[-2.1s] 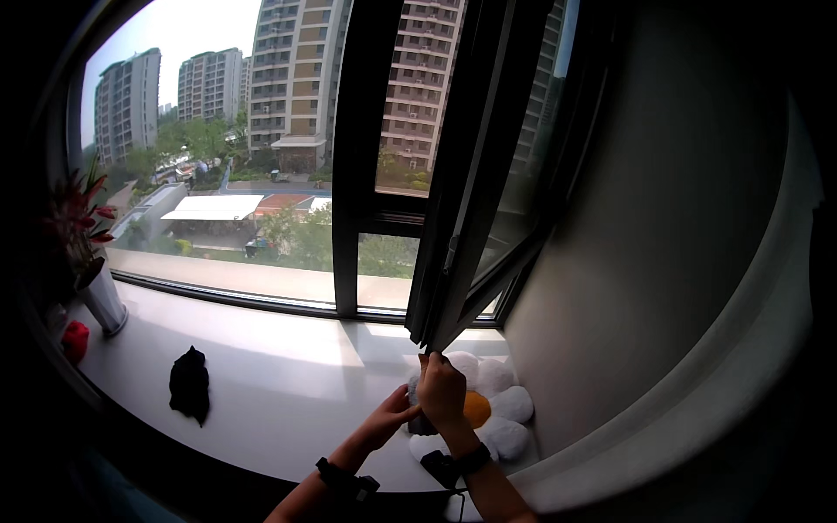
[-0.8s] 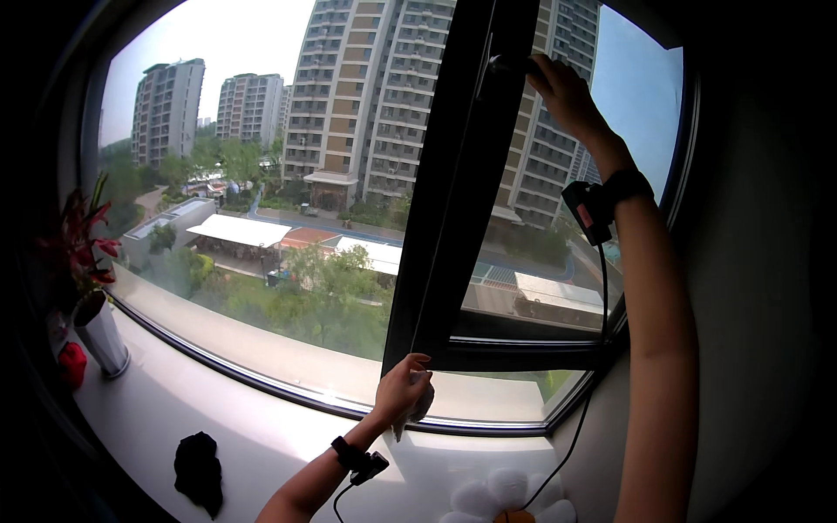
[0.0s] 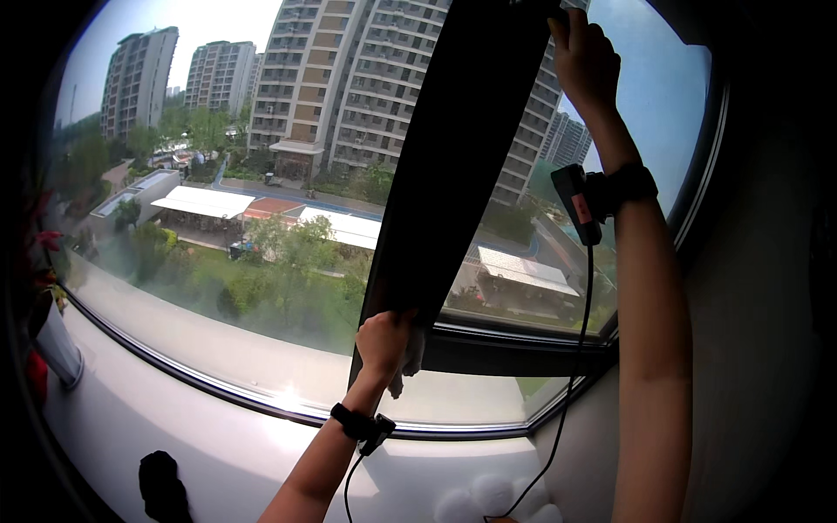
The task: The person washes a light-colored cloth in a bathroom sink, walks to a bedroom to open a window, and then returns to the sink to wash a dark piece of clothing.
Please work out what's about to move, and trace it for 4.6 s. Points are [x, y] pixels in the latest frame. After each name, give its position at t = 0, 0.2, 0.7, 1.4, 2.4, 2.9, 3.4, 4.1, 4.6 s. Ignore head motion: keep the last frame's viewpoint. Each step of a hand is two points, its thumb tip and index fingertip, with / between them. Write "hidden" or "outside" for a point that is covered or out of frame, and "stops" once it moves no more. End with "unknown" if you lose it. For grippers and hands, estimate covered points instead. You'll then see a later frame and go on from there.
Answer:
black-framed window sash: [569, 157] [599, 155] [588, 186] hidden hidden hidden hidden hidden hidden
light gray cloth: [411, 353] [393, 366] outside hidden hidden hidden hidden hidden hidden
left hand: [410, 310]/[397, 325] [401, 323]/[394, 328] [293, 510]/[312, 511] unknown
right hand: [546, 31]/[562, 24] [488, 49]/[498, 57] [379, 247]/[371, 261] unknown

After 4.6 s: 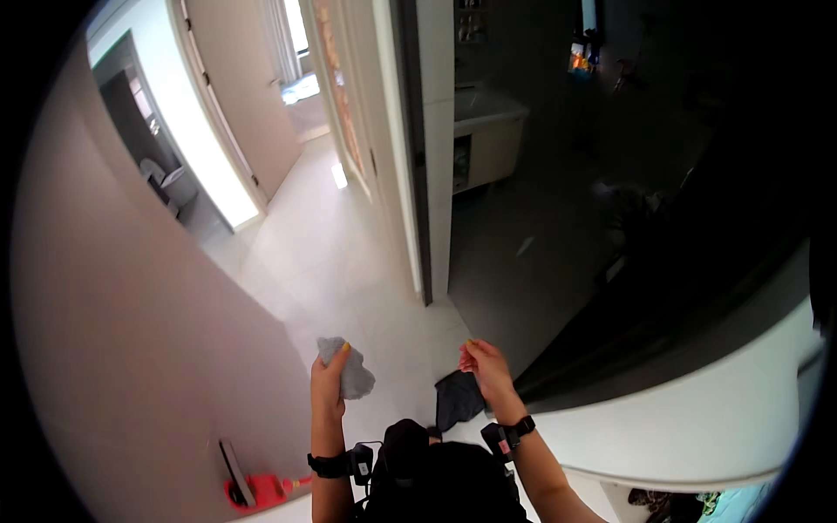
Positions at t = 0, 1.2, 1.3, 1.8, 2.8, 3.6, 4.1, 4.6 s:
light gray cloth: [351, 370] [442, 194] [444, 193] [498, 167] [576, 133] [590, 103] [590, 90] [585, 71]
left hand: [345, 347]/[346, 346] [451, 188]/[449, 192] [452, 188]/[450, 193] [506, 164]/[505, 164] [567, 127]/[569, 129] [587, 97]/[585, 98] [589, 86]/[587, 87] [583, 68]/[582, 67]
right hand: [469, 342]/[462, 351] [452, 61]/[436, 71] [456, 60]/[436, 72] [516, 153]/[506, 160] [586, 132]/[584, 132] [595, 105]/[593, 106] [598, 96]/[596, 96] [588, 65]/[587, 60]

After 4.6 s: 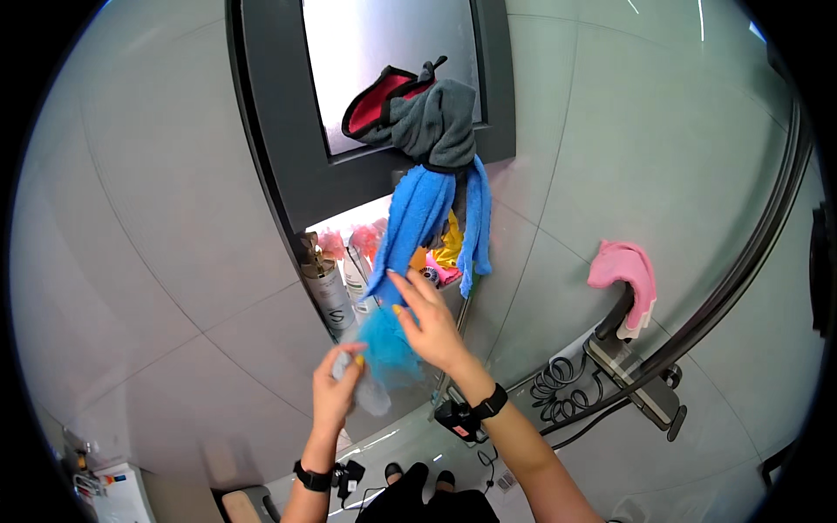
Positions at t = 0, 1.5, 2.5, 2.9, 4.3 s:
light gray cloth: [364, 384] [377, 240] [394, 201] [397, 245] outside
dark gray cloth: hidden [459, 181] [483, 118] [517, 187] outside
blue towel: [421, 222] [430, 214] [440, 199] [449, 214] [416, 285]
gray mitt with red lining: [416, 116] [422, 92] [410, 65] [414, 89] hidden
left hand: [360, 361]/[360, 349] [409, 158]/[440, 109] [426, 113]/[430, 69] [430, 161]/[428, 109] outside
right hand: [406, 310]/[402, 276] [452, 196]/[464, 176] [479, 72]/[469, 81] [554, 150]/[540, 155] [331, 519]/[331, 520]

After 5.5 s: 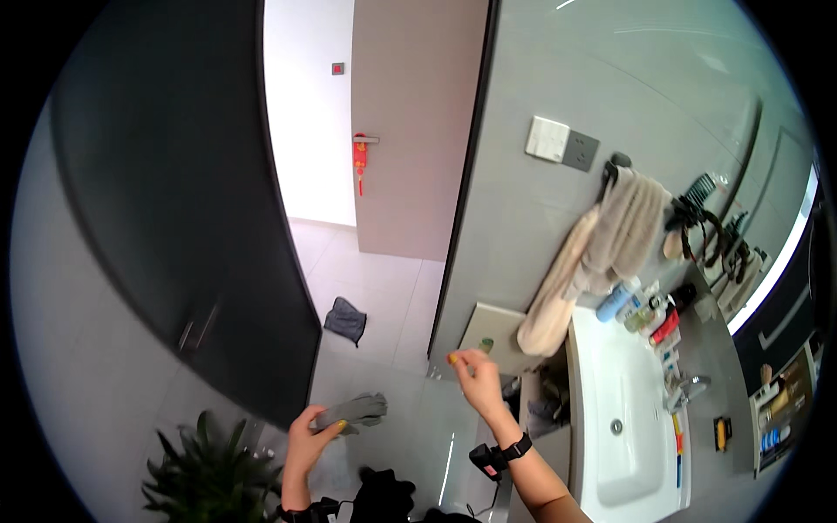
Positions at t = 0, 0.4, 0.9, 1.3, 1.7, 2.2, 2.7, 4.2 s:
light gray cloth: hidden [312, 308] [351, 209] [396, 176] [456, 183] [529, 192] [565, 180] [556, 156]
dark gray cloth: [353, 413] [332, 261] [374, 183] [418, 158] [491, 170] [551, 179] [583, 169] [569, 148]
left hand: [344, 427]/[335, 419] [325, 265]/[318, 265] [369, 183]/[367, 184] [411, 155]/[413, 157] [479, 168]/[481, 175] [544, 181]/[543, 182] [575, 172]/[572, 171] [563, 149]/[562, 151]
right hand: [456, 358]/[452, 355] [514, 149]/[541, 135] [401, 145]/[408, 139] [427, 158]/[435, 157] [489, 168]/[498, 173] [547, 181]/[550, 184] [576, 173]/[579, 174] [569, 146]/[572, 145]

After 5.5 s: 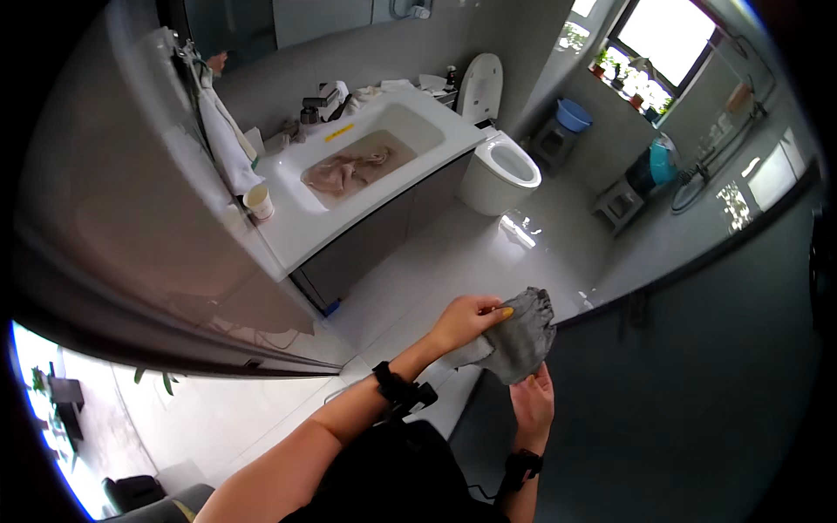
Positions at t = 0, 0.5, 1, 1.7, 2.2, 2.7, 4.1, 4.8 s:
light gray cloth: [468, 350] [421, 219] [294, 214] [286, 220] stops
dark gray cloth: [519, 335] [453, 204] [418, 159] [318, 175] [312, 169] [316, 165] [313, 168] [324, 170]
left hand: [507, 309]/[501, 310] [430, 182]/[418, 180] [302, 211]/[280, 198] [317, 170]/[316, 175] [304, 163]/[307, 171] [307, 163]/[309, 164] [289, 172]/[298, 168] [304, 174]/[316, 170]
right hand: [530, 369]/[532, 353] [475, 226]/[473, 204] [427, 148]/[421, 141] [360, 102]/[357, 98] [353, 107]/[351, 107] [355, 109]/[352, 108] [323, 153]/[318, 155] [329, 157]/[326, 164]

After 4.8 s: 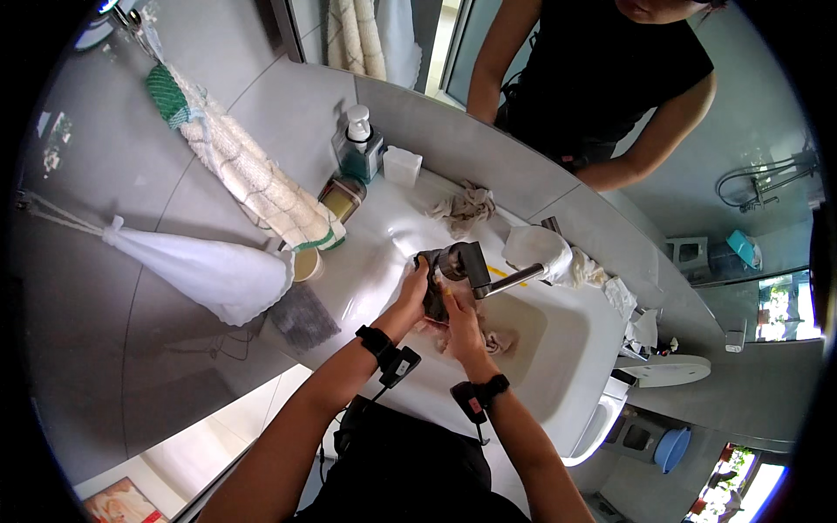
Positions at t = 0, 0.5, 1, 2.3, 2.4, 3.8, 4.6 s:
dark gray cloth: [433, 288] [444, 288] [426, 278] [449, 284] [449, 284] [459, 316] [454, 331]
left hand: [422, 255]/[438, 265] [427, 264]/[432, 264] [407, 261]/[417, 263] [426, 267]/[432, 270] [426, 265]/[435, 268] [444, 308]/[442, 297] [455, 314]/[463, 316]
right hand: [447, 292]/[439, 290] [473, 288]/[469, 283] [459, 267]/[451, 260] [483, 277]/[473, 271] [480, 277]/[470, 270] [468, 339]/[473, 320] [461, 336]/[465, 322]

